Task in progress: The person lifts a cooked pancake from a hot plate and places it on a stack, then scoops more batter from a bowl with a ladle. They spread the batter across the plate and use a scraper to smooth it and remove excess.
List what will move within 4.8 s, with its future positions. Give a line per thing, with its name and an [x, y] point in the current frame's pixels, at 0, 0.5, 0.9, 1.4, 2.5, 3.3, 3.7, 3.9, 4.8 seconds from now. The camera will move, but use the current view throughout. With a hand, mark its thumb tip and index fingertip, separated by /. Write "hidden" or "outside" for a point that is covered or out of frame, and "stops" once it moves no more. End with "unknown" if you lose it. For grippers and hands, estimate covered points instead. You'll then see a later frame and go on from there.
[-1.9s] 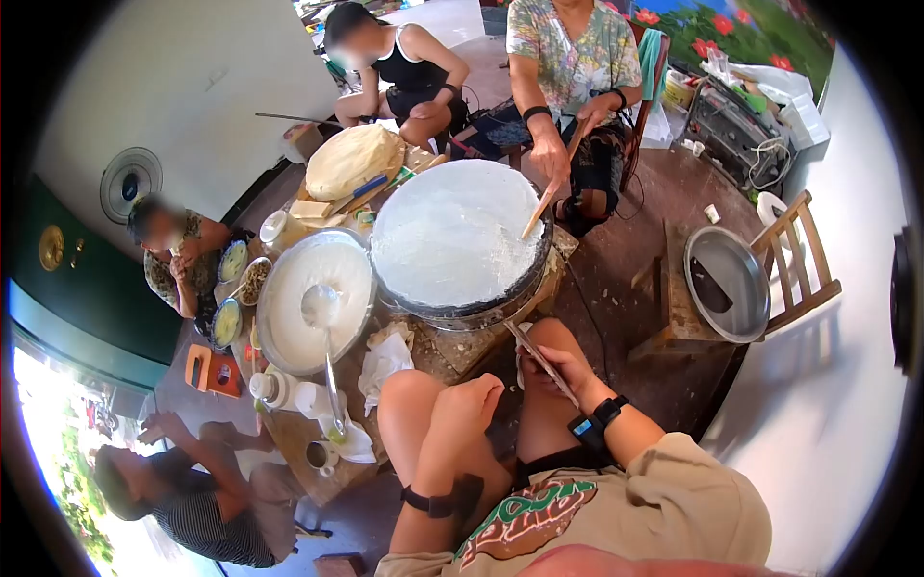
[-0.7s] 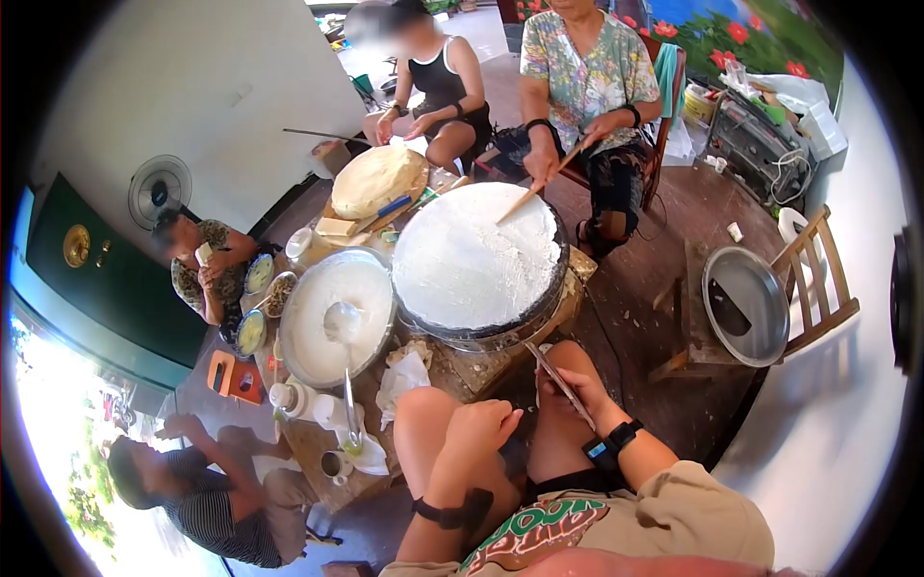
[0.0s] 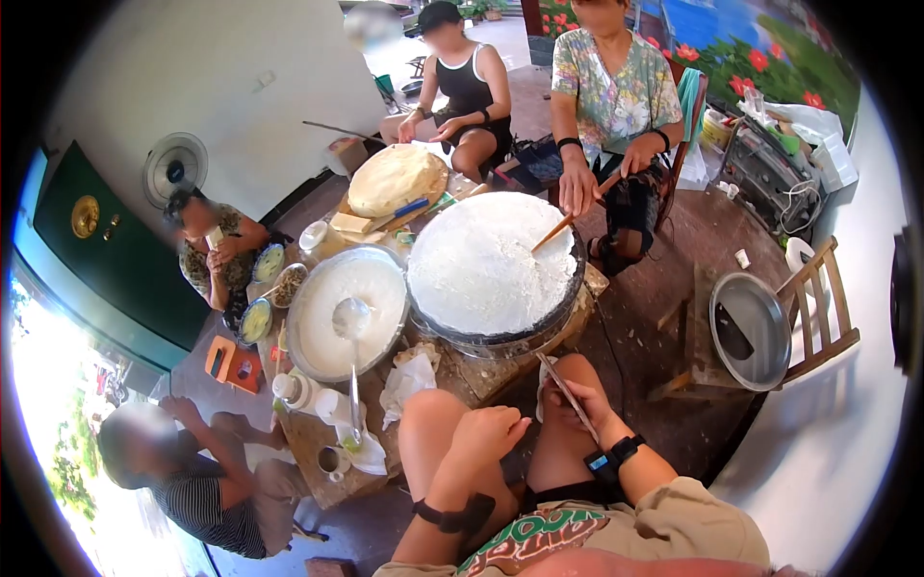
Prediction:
dark rectangular scraper: [566, 394] [565, 396] [564, 393] [539, 377] [498, 245] [501, 334] [488, 260] [486, 224] [521, 301]
left hand: [528, 421]/[507, 429] [527, 424]/[508, 428] [526, 424]/[506, 429] [497, 388]/[487, 360] [475, 251]/[480, 248] [472, 336]/[481, 330] [459, 274]/[467, 272] [466, 243]/[468, 242] [495, 305]/[503, 301]
right hand: [570, 381]/[548, 384] [568, 383]/[547, 385] [568, 383]/[546, 386] [557, 385]/[542, 355] [520, 237]/[517, 238] [528, 341]/[527, 338] [517, 254]/[509, 253] [501, 214]/[496, 214] [548, 298]/[547, 295]

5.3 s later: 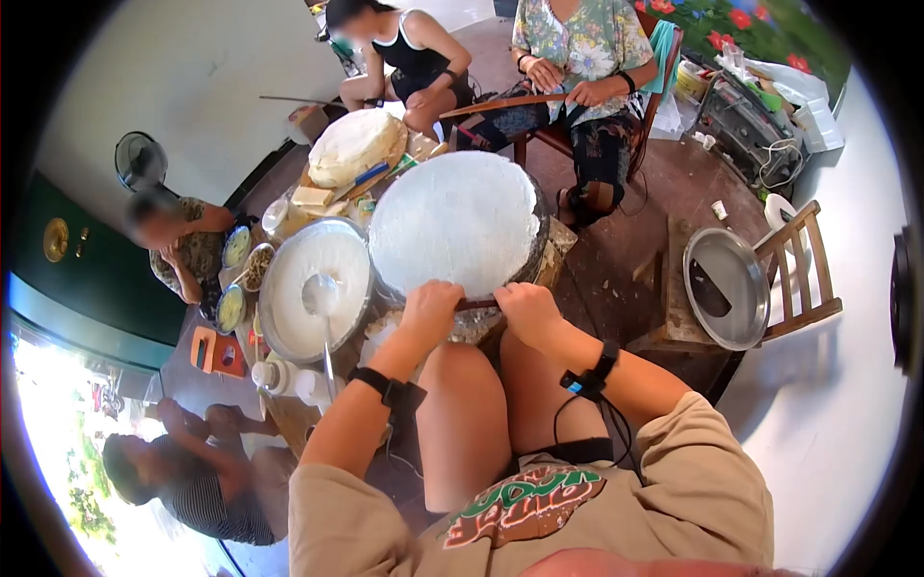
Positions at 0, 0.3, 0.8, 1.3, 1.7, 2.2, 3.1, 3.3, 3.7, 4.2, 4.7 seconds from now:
dark rectangular scraper: [478, 303] [461, 198] [442, 180] [498, 217] [508, 250] [515, 261] [590, 229] [597, 245] [615, 255] [608, 271] [535, 329]
left hand: [449, 304]/[458, 298] [435, 217]/[438, 216] [424, 189]/[426, 190] [473, 223]/[475, 223] [481, 254]/[484, 251] [483, 264]/[490, 261] [515, 270]/[507, 259] [527, 256]/[523, 249] [531, 251]/[531, 252] [533, 280]/[535, 281] [289, 555]/[279, 537]
right hand: [508, 303]/[507, 300] [482, 182]/[473, 184] [460, 166]/[456, 167] [521, 209]/[518, 207] [534, 248]/[533, 246] [539, 264]/[534, 254] [590, 258]/[592, 245] [600, 273]/[604, 259] [622, 281]/[625, 272] [616, 291]/[616, 278] [548, 352]/[540, 339]

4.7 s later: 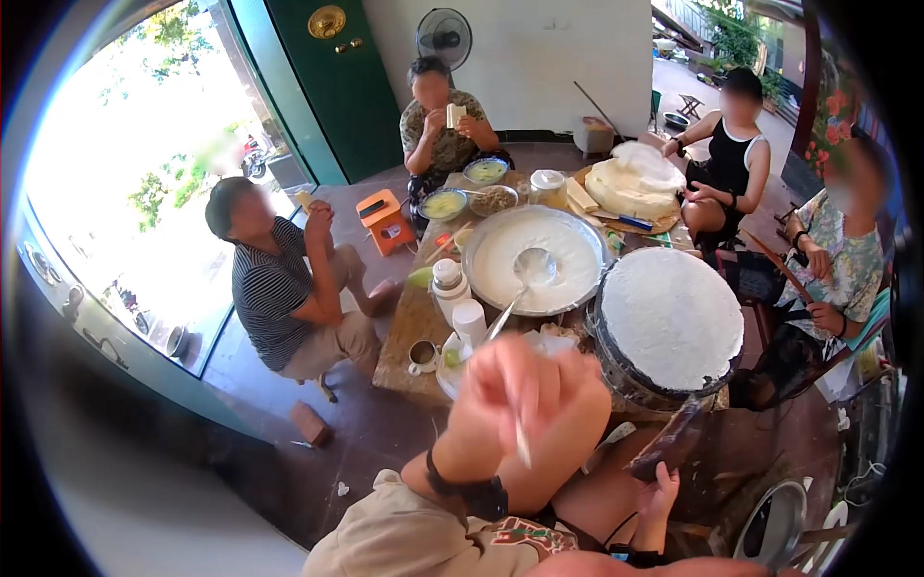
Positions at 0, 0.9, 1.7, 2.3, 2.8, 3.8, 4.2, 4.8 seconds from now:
dark rectangular scraper: [670, 440] [652, 445] [646, 435] [657, 442] stops
left hand: [520, 429]/[513, 405] [529, 171]/[592, 144] unknown
right hand: [662, 464]/[665, 450] [646, 464]/[655, 447] [632, 454]/[649, 434] [647, 457]/[650, 442] stops

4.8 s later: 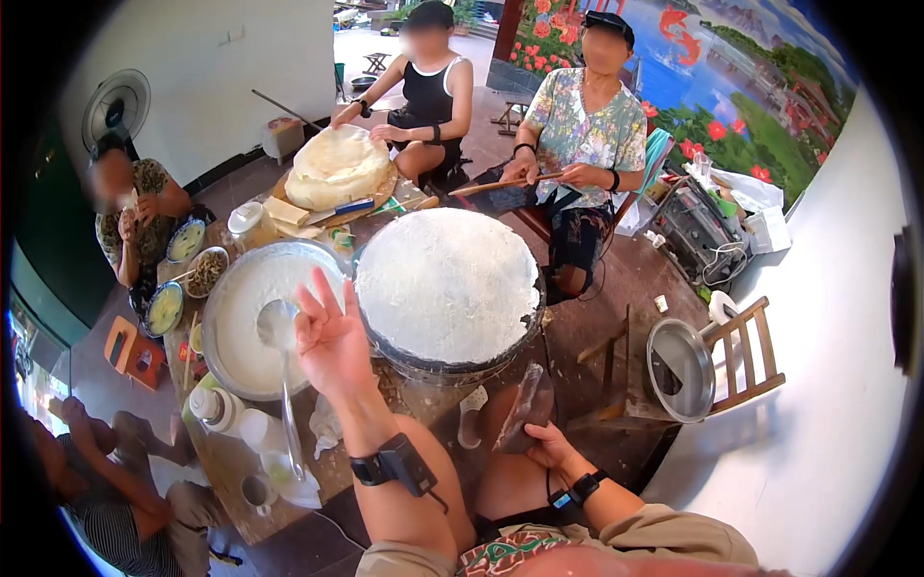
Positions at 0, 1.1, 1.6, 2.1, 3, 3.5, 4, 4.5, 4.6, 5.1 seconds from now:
dark rectangular scraper: [524, 408] [518, 408] [515, 416] [519, 404] [416, 266] [428, 295] [449, 361] [401, 223] [403, 211] [392, 219]
left hand: [301, 317]/[304, 340] [343, 320]/[348, 351] [392, 434]/[398, 460] [496, 429]/[507, 386] [385, 276]/[387, 277] [399, 298]/[402, 297] [419, 363]/[422, 361] [369, 226]/[378, 223] [373, 216]/[383, 211] [371, 220]/[375, 218]
right hand: [529, 425]/[517, 411] [523, 424]/[512, 409] [523, 430]/[510, 412] [527, 421]/[518, 401] [436, 261]/[422, 258] [451, 285]/[444, 285] [480, 363]/[471, 355] [433, 224]/[422, 220] [430, 211]/[422, 208] [414, 219]/[414, 218]

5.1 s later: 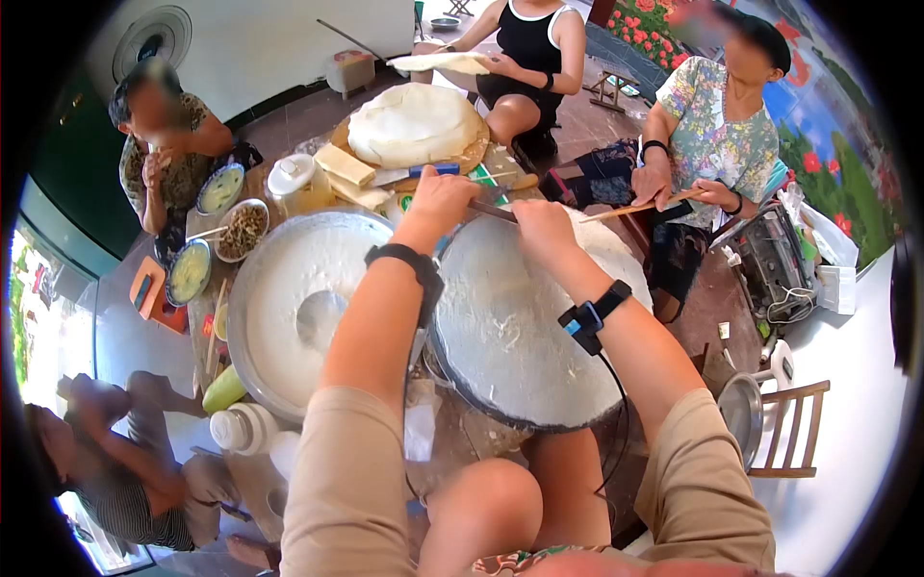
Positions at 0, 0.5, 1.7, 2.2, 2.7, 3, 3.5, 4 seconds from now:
dark rectangular scraper: [492, 212] [444, 278] [559, 326] [517, 216] [495, 298] [505, 378] [571, 443] [574, 316]
left hand: [462, 207]/[468, 205] [404, 269]/[416, 271] [504, 322]/[513, 321] [472, 218]/[487, 210] [457, 296]/[461, 297] [472, 376]/[471, 377] [531, 448]/[535, 447] [514, 319]/[523, 315]
right hand: [524, 220]/[522, 218] [483, 284]/[480, 279] [599, 333]/[590, 327] [552, 220]/[546, 218] [531, 300]/[528, 297] [542, 378]/[539, 375] [603, 443]/[600, 439] [611, 320]/[599, 312]

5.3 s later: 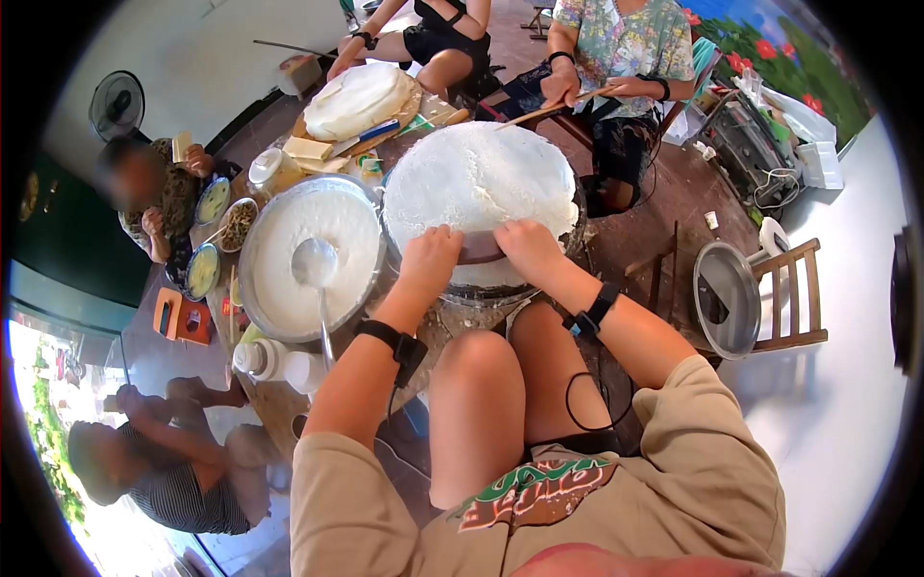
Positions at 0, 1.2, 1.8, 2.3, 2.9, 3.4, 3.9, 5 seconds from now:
dark rectangular scraper: [479, 247] [450, 137] [497, 215] [500, 285] [433, 185] [422, 160] [438, 228] [437, 225]
left hand: [446, 252]/[450, 247] [437, 152]/[439, 153] [470, 218]/[476, 216] [473, 282]/[481, 279] [396, 196]/[409, 191] [391, 170]/[400, 166] [407, 241]/[413, 237] [396, 236]/[407, 232]
right hand: [509, 244]/[507, 240] [475, 132]/[474, 132] [521, 209]/[518, 205] [529, 281]/[528, 277] [469, 178]/[461, 178] [442, 150]/[441, 152] [461, 219]/[458, 217] [477, 222]/[467, 219]

